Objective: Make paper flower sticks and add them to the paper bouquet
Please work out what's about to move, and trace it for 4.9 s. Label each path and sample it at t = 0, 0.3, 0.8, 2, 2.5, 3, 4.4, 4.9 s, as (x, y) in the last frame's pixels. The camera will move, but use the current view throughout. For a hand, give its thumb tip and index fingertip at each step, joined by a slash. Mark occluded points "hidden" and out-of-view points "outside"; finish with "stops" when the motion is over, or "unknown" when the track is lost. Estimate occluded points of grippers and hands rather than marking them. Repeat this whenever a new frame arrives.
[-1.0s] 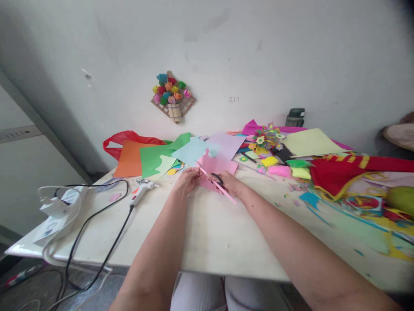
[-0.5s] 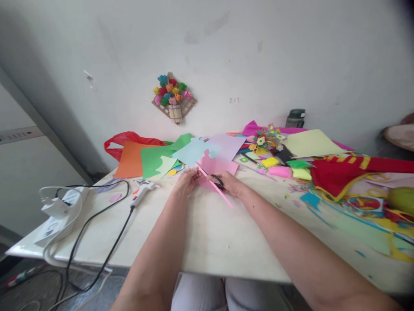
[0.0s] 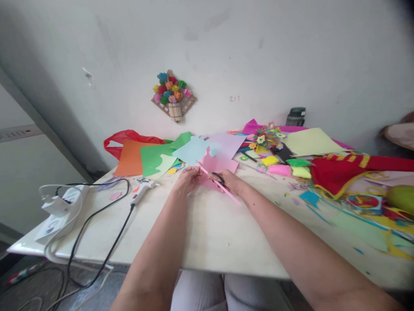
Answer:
black-handled scissors: (215, 177) (215, 176) (217, 177) (219, 168) (242, 164) (257, 161) hidden (260, 166)
pink paper sheet: (219, 167) (219, 167) (219, 167) (212, 172) (212, 172) (212, 172) (209, 164) (210, 141)
pink paper strip: (219, 184) (218, 185) (220, 188) (204, 176) (189, 193) (191, 191) (195, 190) (195, 192)
left hand: (200, 169)/(200, 170) (198, 167)/(199, 168) (200, 168)/(200, 170) (181, 165)/(182, 165) (188, 166)/(187, 165) (191, 163)/(192, 163) (187, 158)/(190, 163) (189, 159)/(191, 165)
right hand: (209, 176)/(212, 180) (209, 176)/(215, 180) (209, 175)/(216, 181) (214, 167)/(216, 168) (240, 167)/(244, 167) (262, 168)/(262, 165) (224, 150)/(227, 152) (220, 144)/(224, 146)

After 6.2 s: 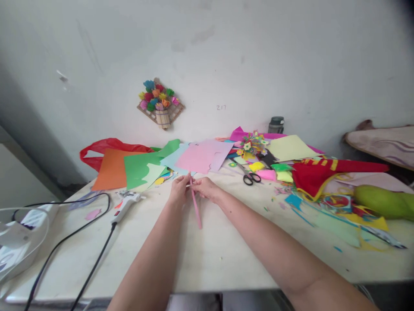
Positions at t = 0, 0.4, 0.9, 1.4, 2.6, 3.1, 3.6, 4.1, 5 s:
black-handled scissors: (247, 174) (247, 174) (247, 174) (247, 174) (247, 174) (239, 174) (230, 175) (222, 176) (219, 175)
pink paper strip: (195, 201) (190, 196) (193, 184) (195, 188) (197, 185) (199, 191) (199, 191) (198, 188) (196, 185)
lavender paper strip: hidden hidden hidden hidden hidden hidden hidden (222, 149) (197, 186)
left hand: (191, 174)/(192, 180) (180, 173)/(180, 174) (192, 174)/(192, 178) (194, 175)/(194, 180) (198, 175)/(197, 174) (202, 178)/(201, 176) (201, 177)/(200, 176) (197, 173)/(197, 174) (200, 178)/(200, 177)
right hand: (190, 189)/(192, 192) (187, 196)/(192, 198) (210, 177)/(210, 179) unknown

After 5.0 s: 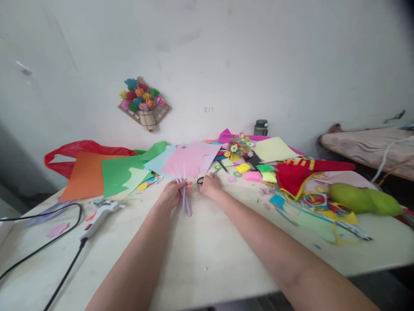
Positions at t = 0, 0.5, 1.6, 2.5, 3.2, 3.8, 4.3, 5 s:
black-handled scissors: (207, 177) (211, 173) (203, 192) stops
pink paper strip: (182, 188) hidden hidden hidden hidden hidden (168, 187) (179, 196)
lavender paper strip: (186, 197) (183, 192) (184, 189) (183, 192) (178, 198) (176, 197) (178, 194) hidden
lavender paper strip: (184, 190) (180, 196) (184, 193) (180, 195) (176, 198) (173, 202) (175, 199) hidden
small green paper flower: hidden hidden hidden hidden (190, 179) (192, 177) (191, 180) (210, 176)
left hand: (186, 181)/(187, 180) (187, 180)/(187, 179) (192, 180)/(188, 178) (188, 180)/(186, 180) (186, 181)/(183, 178) (184, 179)/(183, 180) (173, 171)/(174, 175) (187, 176)/(189, 179)
right hand: (199, 183)/(205, 179) (201, 186)/(204, 183) (210, 169)/(208, 167) (216, 169)/(215, 168) (195, 182)/(194, 186) (196, 181)/(194, 183) (197, 180)/(197, 182) (211, 174)/(212, 175)

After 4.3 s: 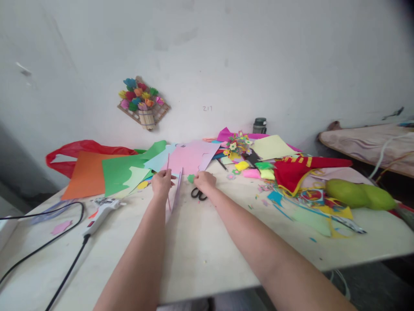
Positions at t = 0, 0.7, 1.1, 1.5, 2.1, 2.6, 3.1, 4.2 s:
pink paper strip: (168, 185) (178, 194) (181, 198) (182, 197) (180, 196) (180, 199) stops
small green paper flower: (191, 178) (209, 174) hidden hidden hidden hidden hidden (210, 176)
left hand: (173, 170)/(174, 173) (186, 174)/(188, 176) (194, 180)/(196, 182) (196, 178)/(196, 181) (191, 177)/(192, 177) (191, 177)/(193, 177) (192, 178)/(193, 179) (176, 167)/(176, 170)
right hand: (196, 178)/(196, 180) (210, 171)/(211, 172) (198, 167)/(196, 173) (195, 168)/(196, 173) (203, 170)/(199, 172) (198, 169)/(197, 171) (193, 174)/(190, 174) (185, 178)/(183, 184)

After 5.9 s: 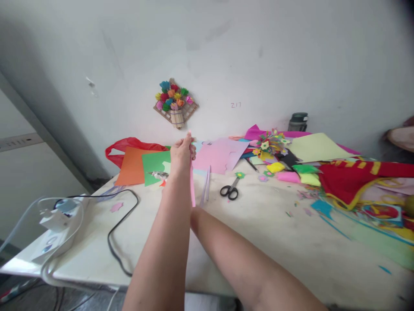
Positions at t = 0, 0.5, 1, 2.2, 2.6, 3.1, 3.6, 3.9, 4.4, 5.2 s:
pink paper strip: (193, 181) (204, 186) (206, 188) stops
white hot glue gun: hidden (213, 153) (246, 153) (246, 169) stops
left hand: (190, 131)/(194, 140) (207, 144)/(207, 150) (217, 162)/(216, 164) (218, 174)/(216, 176) (216, 175)/(215, 177) (216, 175)/(215, 178) stops

